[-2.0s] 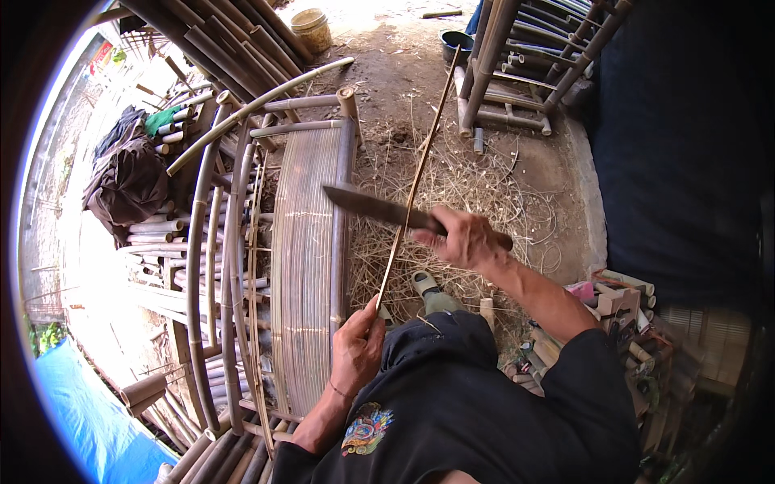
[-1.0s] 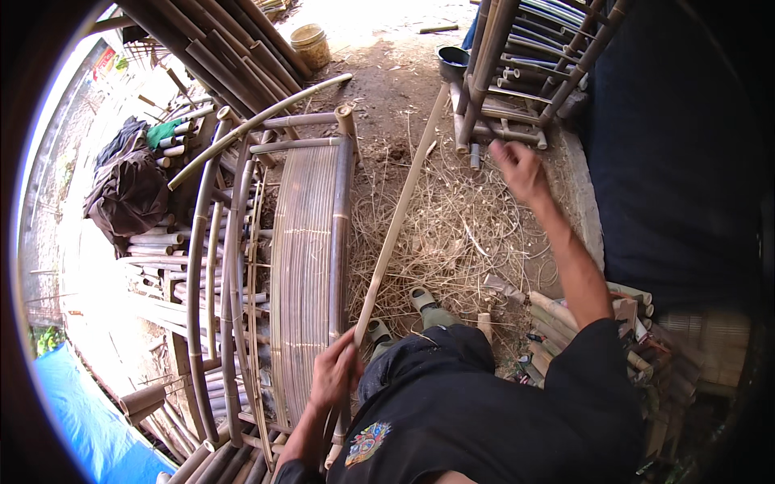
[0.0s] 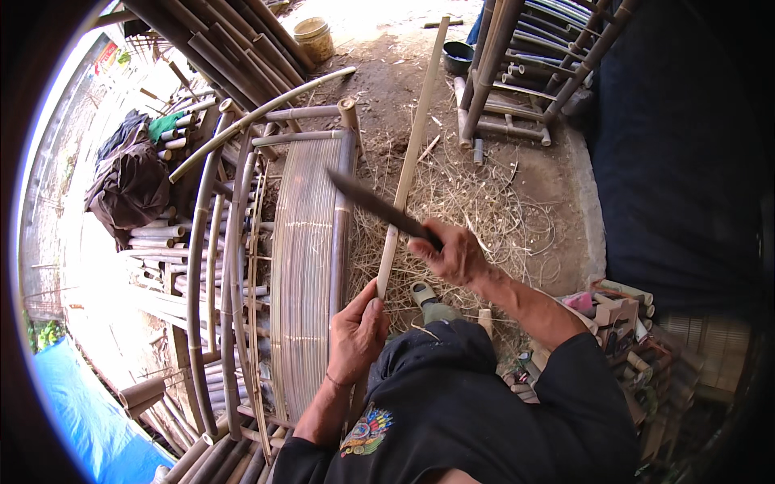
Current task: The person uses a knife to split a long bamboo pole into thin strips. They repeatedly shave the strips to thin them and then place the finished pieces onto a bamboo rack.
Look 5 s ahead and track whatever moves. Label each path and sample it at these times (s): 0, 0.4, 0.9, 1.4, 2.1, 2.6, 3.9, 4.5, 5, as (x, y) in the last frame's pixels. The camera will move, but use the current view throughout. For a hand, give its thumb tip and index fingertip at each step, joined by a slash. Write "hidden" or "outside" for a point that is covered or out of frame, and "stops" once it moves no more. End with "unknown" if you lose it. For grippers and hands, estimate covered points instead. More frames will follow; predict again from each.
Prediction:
long knife with wrapped wooden handle: (401, 221) (458, 155) (575, 140) (361, 253) (260, 243) (265, 192) (308, 219) stops
long pale bamboo strip: (392, 238) (402, 257) (338, 276) (202, 339) (239, 314) (229, 268) (229, 280) (194, 320) (192, 289)
left hand: (380, 300)/(381, 280) (373, 344)/(378, 325) (305, 399)/(306, 387) (116, 447)/(127, 435) (222, 448)/(222, 438) (188, 387)/(194, 376) (167, 401)/(170, 390) (165, 342)/(171, 339) (164, 313)/(171, 305)
right hand: (412, 249)/(427, 241) (465, 180)/(477, 188) (562, 117)/(566, 139) (354, 249)/(363, 257) (255, 230)/(260, 234) (262, 190)/(266, 193) (278, 193)/(278, 203) (281, 256)/(291, 262) (289, 199)/(292, 196)

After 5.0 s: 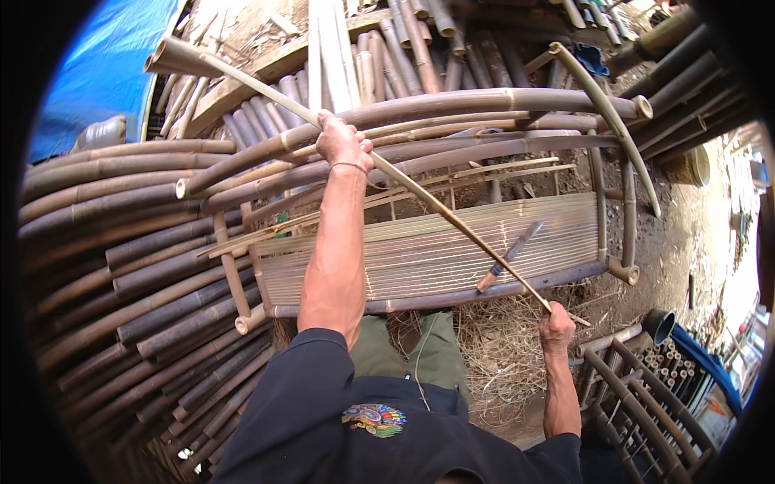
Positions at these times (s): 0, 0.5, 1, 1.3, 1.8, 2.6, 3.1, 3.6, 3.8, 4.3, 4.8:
long pale bamboo strip: (387, 167) (482, 178) (459, 186) (466, 204) (472, 208) (442, 224) (484, 260) (536, 282) (535, 287) (490, 256) (503, 222)
left hand: (316, 113)/(339, 125) (441, 118)/(463, 141) (425, 143)/(452, 168) (397, 134)/(428, 161) (387, 143)/(422, 169) (351, 172)/(389, 192) (456, 287)/(456, 266) (447, 285)/(432, 280) (441, 288)/(416, 289) (475, 264)/(452, 256) (377, 266)/(364, 268)
right hand: (546, 305)/(549, 308) (552, 329)/(610, 300) (459, 327)/(457, 319) (512, 315)/(519, 288) (445, 338)/(456, 318) (483, 286)/(478, 264) (546, 252)/(534, 249) (620, 275)/(602, 285) (621, 278)/(600, 298) (549, 242)/(539, 242) (558, 197)/(559, 206)

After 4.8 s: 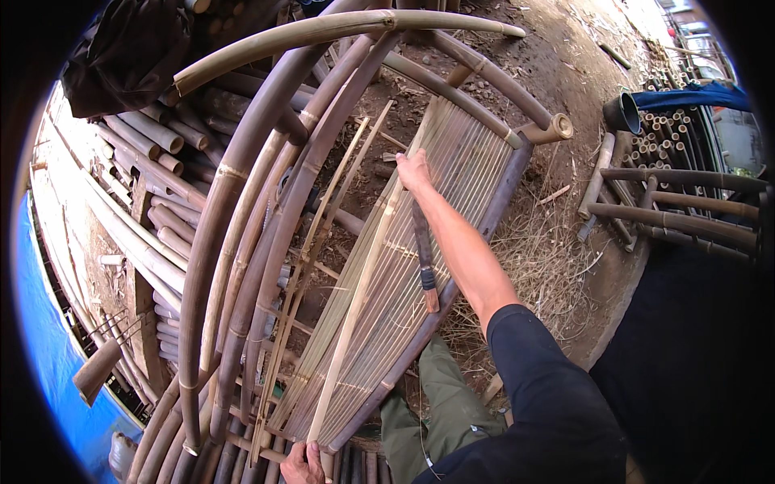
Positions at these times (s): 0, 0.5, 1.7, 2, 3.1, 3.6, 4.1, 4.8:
long pale bamboo strip: (367, 272) (368, 283) (337, 295) (327, 325) (290, 382) (293, 376) (299, 369) (320, 311)
left hand: (312, 442)/(311, 444) (315, 427)/(312, 436) (322, 331)/(316, 328) (325, 323)/(319, 323) (279, 405)/(278, 409) (280, 403)/(281, 408) (283, 406)/(283, 412) (292, 343)/(288, 338)
right hand: (403, 151)/(416, 155) (410, 139)/(422, 142) (363, 258)/(377, 247) (353, 206)/(355, 212) (315, 343)/(308, 336) (316, 342)/(308, 335) (324, 337)/(311, 323) (439, 283)/(454, 264)

